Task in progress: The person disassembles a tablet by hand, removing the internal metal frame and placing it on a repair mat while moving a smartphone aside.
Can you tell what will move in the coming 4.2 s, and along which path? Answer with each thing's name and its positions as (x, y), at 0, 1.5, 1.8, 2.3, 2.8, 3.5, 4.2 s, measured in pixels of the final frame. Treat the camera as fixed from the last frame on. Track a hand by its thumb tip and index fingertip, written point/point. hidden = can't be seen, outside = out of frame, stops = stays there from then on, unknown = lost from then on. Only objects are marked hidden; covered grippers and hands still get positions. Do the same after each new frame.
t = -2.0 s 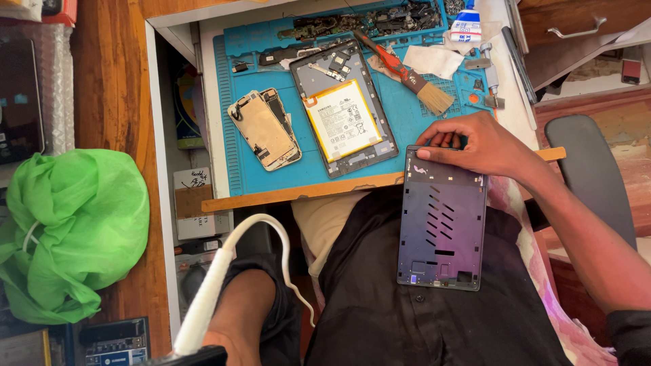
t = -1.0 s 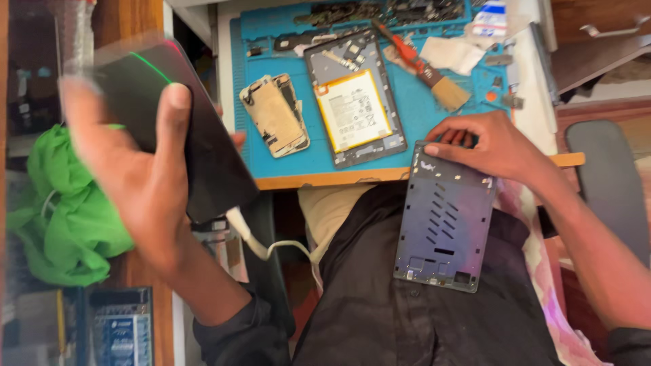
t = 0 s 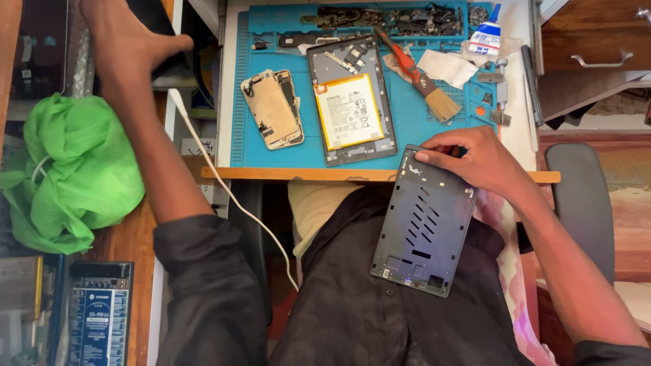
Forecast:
dark slotted tablet frame: (423, 222) (446, 187) (369, 142) (345, 129) (343, 128) (339, 128) (350, 137)
black smartphone: (155, 25) (147, 67) stops
silver razor blade: (500, 118) (500, 118) (500, 118) (500, 118) (485, 109) (480, 113) (449, 133)
dark razor blade: (490, 78) (490, 78) (490, 78) (490, 78) (490, 78) (490, 78) (464, 74)
left hand: (182, 42)/outside (422, 145)/(471, 163) (323, 109)/(399, 117) (291, 98)/(373, 88) (290, 98)/(368, 88) (287, 97)/(362, 85) (289, 100)/(373, 93)
right hand: (419, 157)/(422, 153) (490, 100)/(479, 104) (516, 87)/(513, 80) (486, 126)/(489, 99) (499, 117)/(493, 103) (489, 117)/(494, 111) (480, 83)/(479, 68)

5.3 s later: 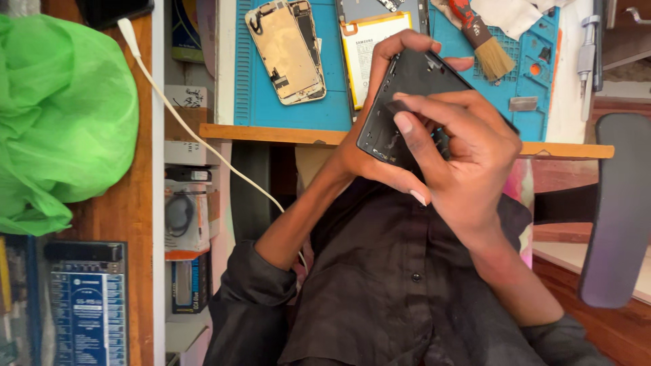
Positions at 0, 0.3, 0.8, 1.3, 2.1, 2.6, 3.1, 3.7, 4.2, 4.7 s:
dark slotted tablet frame: (422, 102) (428, 110) (438, 104) (433, 105) (432, 105) (433, 102) (430, 101) (439, 106) (433, 106) (431, 145)
dark razor blade: (397, 106) (406, 103) (411, 116) (402, 129) (403, 144) (414, 121) (406, 121) (398, 141) (389, 148) (439, 99)
left hand: (426, 199)/(418, 38) (425, 208)/(418, 71) (416, 202)/(422, 73) (410, 203)/(421, 89) (415, 187)/(416, 93) (414, 192)/(424, 90) (415, 192)/(430, 67) (412, 191)/(426, 83) (416, 198)/(431, 79) (389, 224)/(432, 40)
right hand: (405, 118)/(412, 99) (404, 115)/(411, 98) (396, 132)/(399, 110) (390, 138)/(394, 119) (390, 149)/(393, 131) (399, 132)/(407, 117) (401, 131)/(404, 115) (393, 142)/(395, 126) (394, 146)/(395, 130) (430, 110)/(439, 91)

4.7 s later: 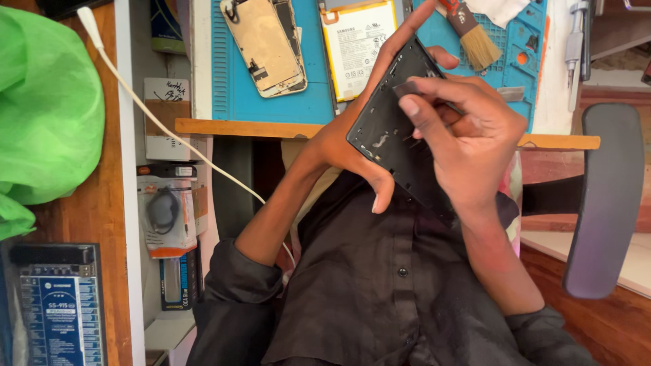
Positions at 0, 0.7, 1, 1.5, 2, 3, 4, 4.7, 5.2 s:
dark slotted tablet frame: (412, 137) (409, 141) (409, 142) (404, 145) (404, 146) (403, 148) (421, 129) stops
dark razor blade: (405, 89) (395, 93) (397, 87) (391, 98) (397, 89) (393, 92) (440, 55) (427, 61) (429, 60)
left hand: (372, 220)/(409, 27) (379, 218)/(411, 33) (384, 217)/(414, 34) (380, 220)/(415, 46) (381, 219)/(415, 53) (382, 216)/(420, 51) (416, 76)/(419, 62) (416, 74)/(410, 67) (416, 74)/(415, 60)
right hand: (410, 100)/(419, 80) (401, 105)/(411, 89) (401, 99)/(412, 81) (397, 104)/(402, 85) (399, 97)/(404, 86) (398, 100)/(402, 87) (442, 64)/(450, 53) (429, 67)/(439, 61) (430, 67)/(440, 63)

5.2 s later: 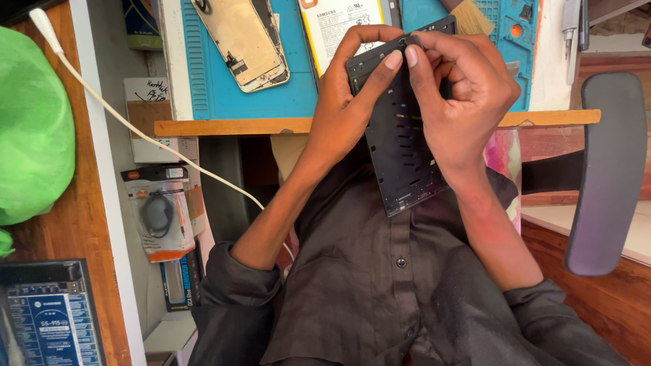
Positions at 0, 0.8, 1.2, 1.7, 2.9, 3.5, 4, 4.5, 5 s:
dark slotted tablet frame: (404, 122) (423, 110) (414, 141) (414, 146) (414, 142) (413, 140) (412, 141) (416, 141) (413, 145)
dark razor blade: (410, 42) (470, 27) (451, 72) (435, 88) (437, 82) (433, 84) (434, 81) (434, 83) (425, 91)
left hand: (396, 59)/(395, 42) (395, 58)/(395, 37) (386, 62)/(390, 46) (378, 75)/(377, 65) (373, 73)/(378, 62) (377, 72)/(377, 63) (372, 72)/(377, 62) (383, 71)/(381, 58) (388, 75)/(381, 63)
right hand: (412, 50)/(421, 45) (466, 33)/(477, 35) (454, 67)/(467, 60) (442, 86)/(450, 80) (445, 83)/(452, 76) (441, 82)/(447, 75) (442, 83)/(448, 75) (443, 82)/(451, 78) (428, 87)/(436, 83)

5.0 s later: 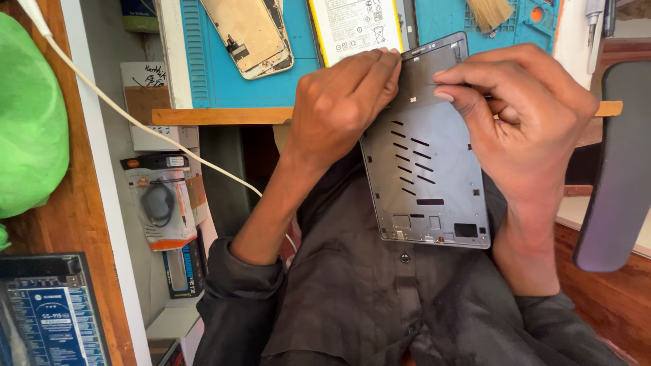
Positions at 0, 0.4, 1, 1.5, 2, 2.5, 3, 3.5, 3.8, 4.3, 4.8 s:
dark slotted tablet frame: (423, 142) (422, 143) (427, 134) (426, 129) (421, 138) (421, 132) (419, 132) (418, 141) (408, 136) (402, 127) (398, 130)
dark razor blade: (439, 84) (438, 86) (452, 67) (464, 55) (476, 67) (448, 83) (453, 79) (464, 74) (455, 49) (405, 46) (400, 42)
left hand: (398, 65)/(391, 51) (395, 68)/(390, 49) (390, 63)/(389, 41) (370, 48)/(379, 48) (298, 14)/(324, 28) (387, 58)/(385, 45) (354, 60)/(380, 48) (299, 24)/outside (309, 35)/(415, 21) (312, 41)/(413, 26) (313, 39)/(423, 20)
right hand: (443, 80)/(451, 75) (444, 84)/(452, 76) (458, 64)/(468, 58) (472, 62)/(482, 50) (476, 67)/(492, 59) (449, 79)/(466, 72) (460, 78)/(473, 66) (467, 70)/(484, 60) (455, 57)/(471, 44) (413, 58)/(420, 36) (405, 53)/(418, 41)

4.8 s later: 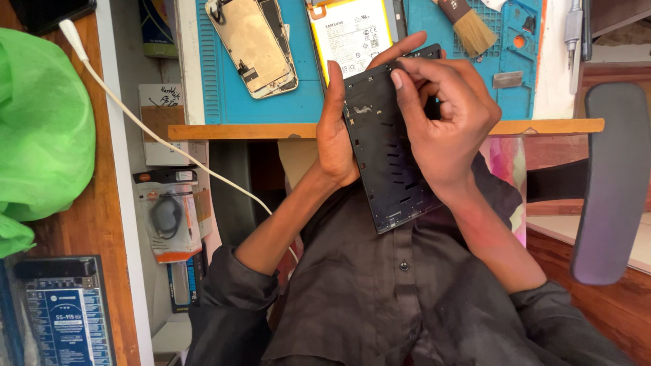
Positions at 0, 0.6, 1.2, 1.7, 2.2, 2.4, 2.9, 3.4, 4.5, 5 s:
dark slotted tablet frame: (395, 140) (399, 142) (399, 144) (401, 145) (401, 145) (401, 145) (401, 145) (400, 148) (390, 171) (372, 196)
dark razor blade: (395, 66) (399, 70) (392, 75) (397, 71) (400, 71) (397, 71) (399, 71) (390, 78) (404, 87) (404, 100)
left hand: (321, 63)/(413, 49) (372, 95)/(418, 51) (368, 101)/(402, 75) (371, 101)/(404, 76) (372, 101)/(404, 74) (373, 100)/(406, 66) (371, 99)/(402, 81) (367, 110)/(405, 67) (357, 64)/(409, 62) (367, 97)/(408, 52)
right hand: (399, 76)/(410, 66) (402, 78)/(411, 64) (397, 79)/(403, 65) (402, 78)/(408, 64) (404, 77)/(408, 62) (403, 77)/(407, 60) (402, 78)/(406, 62) (396, 82)/(402, 70) (413, 95)/(420, 86) (407, 109)/(405, 93)

